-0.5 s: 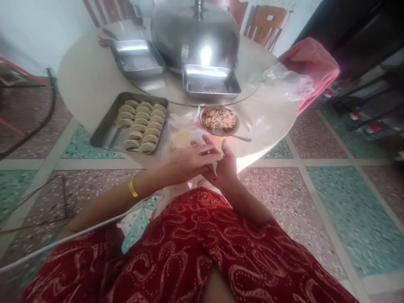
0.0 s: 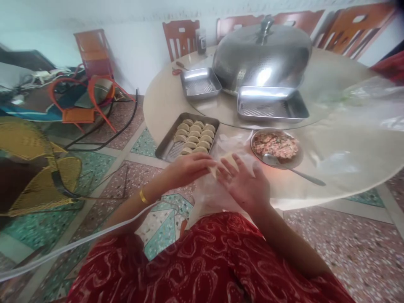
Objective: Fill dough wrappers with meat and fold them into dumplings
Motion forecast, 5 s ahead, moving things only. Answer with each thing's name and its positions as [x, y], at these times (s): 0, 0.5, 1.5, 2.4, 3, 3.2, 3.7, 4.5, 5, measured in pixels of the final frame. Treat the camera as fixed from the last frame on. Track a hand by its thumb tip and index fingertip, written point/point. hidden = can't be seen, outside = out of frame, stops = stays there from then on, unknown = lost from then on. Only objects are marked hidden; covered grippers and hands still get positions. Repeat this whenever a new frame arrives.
folded dumpling: [213, 169] [180, 143] [180, 143] [180, 144] [180, 144] [179, 142] [179, 143] hidden hidden
left hand: [209, 170]/[216, 165] [176, 144]/[180, 142] [177, 144]/[179, 143] [178, 144]/[181, 144] [178, 144]/[183, 142] [175, 144]/[180, 141] [175, 145]/[178, 144] [179, 148]/[181, 146] [180, 148]/[180, 149]
right hand: [253, 159]/[234, 153] [271, 160]/[248, 154] [275, 162]/[252, 155] [277, 162]/[254, 155] [277, 162]/[254, 155] [277, 162]/[254, 155] [278, 162]/[255, 155] [280, 164]/[257, 156] [280, 165]/[257, 158]

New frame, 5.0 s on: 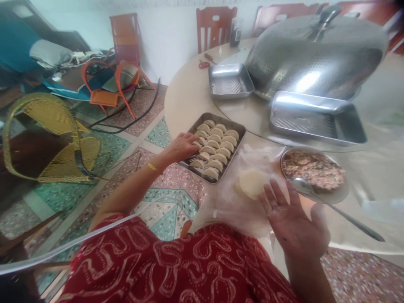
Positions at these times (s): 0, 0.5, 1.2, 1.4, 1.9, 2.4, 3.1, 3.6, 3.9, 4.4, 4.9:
round dough wrapper: [252, 183] [252, 183] [252, 183] [252, 183] [252, 183] [252, 183] [261, 185] [255, 182] [253, 180] [255, 176] [315, 226]
left hand: [197, 151]/[197, 152] [197, 152]/[195, 153] [198, 153]/[198, 154] [197, 151]/[197, 152] [240, 187]/[240, 187] [243, 176]/[243, 173] [260, 184]/[251, 182] [245, 189]/[241, 187] [253, 210]/[256, 208] [239, 158]/[266, 160] [294, 188]/[359, 222]
right hand: [321, 201]/[288, 182] [324, 202]/[290, 182] [325, 204]/[291, 183] [327, 206]/[293, 185] [344, 229]/[307, 207] [341, 247]/[315, 229] [299, 223]/[290, 213] [264, 184]/[261, 187] [264, 174]/[260, 177] [269, 191]/[265, 195] [314, 247]/[302, 233]

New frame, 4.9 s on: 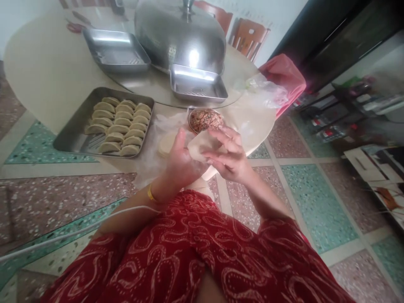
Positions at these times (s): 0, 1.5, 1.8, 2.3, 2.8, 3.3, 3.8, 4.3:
round dough wrapper: [202, 146] [211, 168] [203, 163] [201, 160] [198, 160] stops
metal spoon: [221, 139] [221, 139] [221, 139] [219, 137] [213, 127] [214, 130] [216, 130] [218, 130]
left hand: [183, 127]/[218, 133] [199, 142]/[223, 157] [194, 146]/[211, 154] [195, 145]/[207, 148] [187, 146]/[203, 148] stops
right hand: [206, 161]/[198, 155] [213, 156]/[209, 156] [212, 153]/[209, 151] [232, 138]/[227, 137] [218, 135]/[213, 133] [218, 135]/[214, 135] [221, 134]/[217, 136] [227, 129]/[221, 131]

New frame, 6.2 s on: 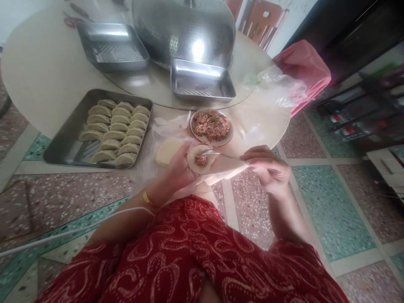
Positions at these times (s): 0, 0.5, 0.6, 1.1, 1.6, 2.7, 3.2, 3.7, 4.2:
metal spoon: [230, 157] [226, 164] [228, 163] [230, 157] [224, 160] [226, 160] [223, 161] [234, 144] [224, 143]
right hand: [251, 168]/[248, 165] [246, 170]/[243, 168] [249, 169]/[246, 167] [247, 167]/[244, 164] [241, 168]/[238, 166] [241, 168]/[239, 165] [240, 169]/[235, 168] [248, 153]/[248, 150] [240, 148]/[240, 142]

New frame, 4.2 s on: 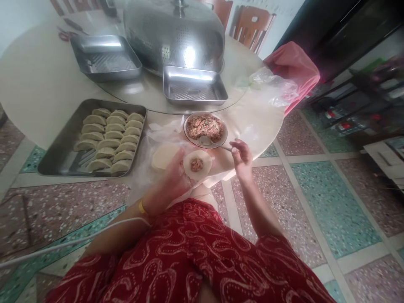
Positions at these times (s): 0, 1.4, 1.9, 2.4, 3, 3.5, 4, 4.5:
round dough wrapper: [197, 165] [203, 177] [201, 174] [194, 174] [186, 166] [186, 164] [192, 167] [192, 172]
dollop of meat filling: [197, 165] [203, 176] [201, 174] [195, 174] [187, 165] [186, 164] [192, 167] [194, 170]
left hand: [185, 149]/[203, 148] [194, 163]/[208, 162] [187, 157]/[206, 157] [178, 155]/[202, 153] [166, 149]/[191, 144] [163, 150]/[191, 142] [172, 151]/[198, 148] [176, 154]/[200, 152]
right hand: [234, 149]/[234, 143] [259, 133]/[250, 131] [277, 132]/[266, 122] [212, 168]/[198, 155] [219, 168]/[205, 155] [265, 134]/[255, 128] [261, 131]/[251, 129] [198, 167]/[183, 159]

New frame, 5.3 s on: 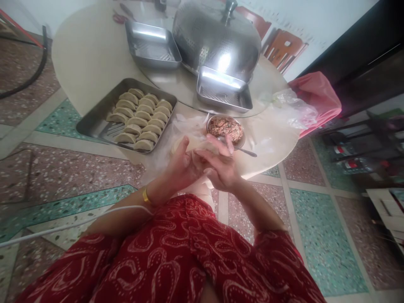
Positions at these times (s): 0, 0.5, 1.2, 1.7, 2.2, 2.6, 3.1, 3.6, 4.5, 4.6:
round dough wrapper: [201, 152] [201, 150] [204, 148] [209, 147] [216, 151] [219, 153] [223, 152] [221, 149] [226, 148] [225, 148]
dollop of meat filling: [207, 157] [203, 152] [204, 150] [209, 147] [217, 151] [219, 153] [223, 153] [222, 150] [227, 147] [225, 147]
left hand: [189, 139]/[214, 147] [187, 135]/[215, 136] [184, 131]/[212, 132] [186, 126]/[219, 130] [199, 130]/[225, 134] [202, 131]/[226, 138] [207, 130]/[231, 137] [201, 127]/[233, 132] [208, 120]/[240, 131] [206, 121]/[237, 129]
right hand: [202, 171]/[191, 154] [199, 183]/[189, 165] [202, 187]/[195, 168] [211, 190]/[205, 175] [280, 151]/[272, 142] [272, 144]/[261, 143] [232, 188]/[228, 166] [217, 190]/[214, 167] [228, 187]/[229, 167] [233, 185]/[236, 166]

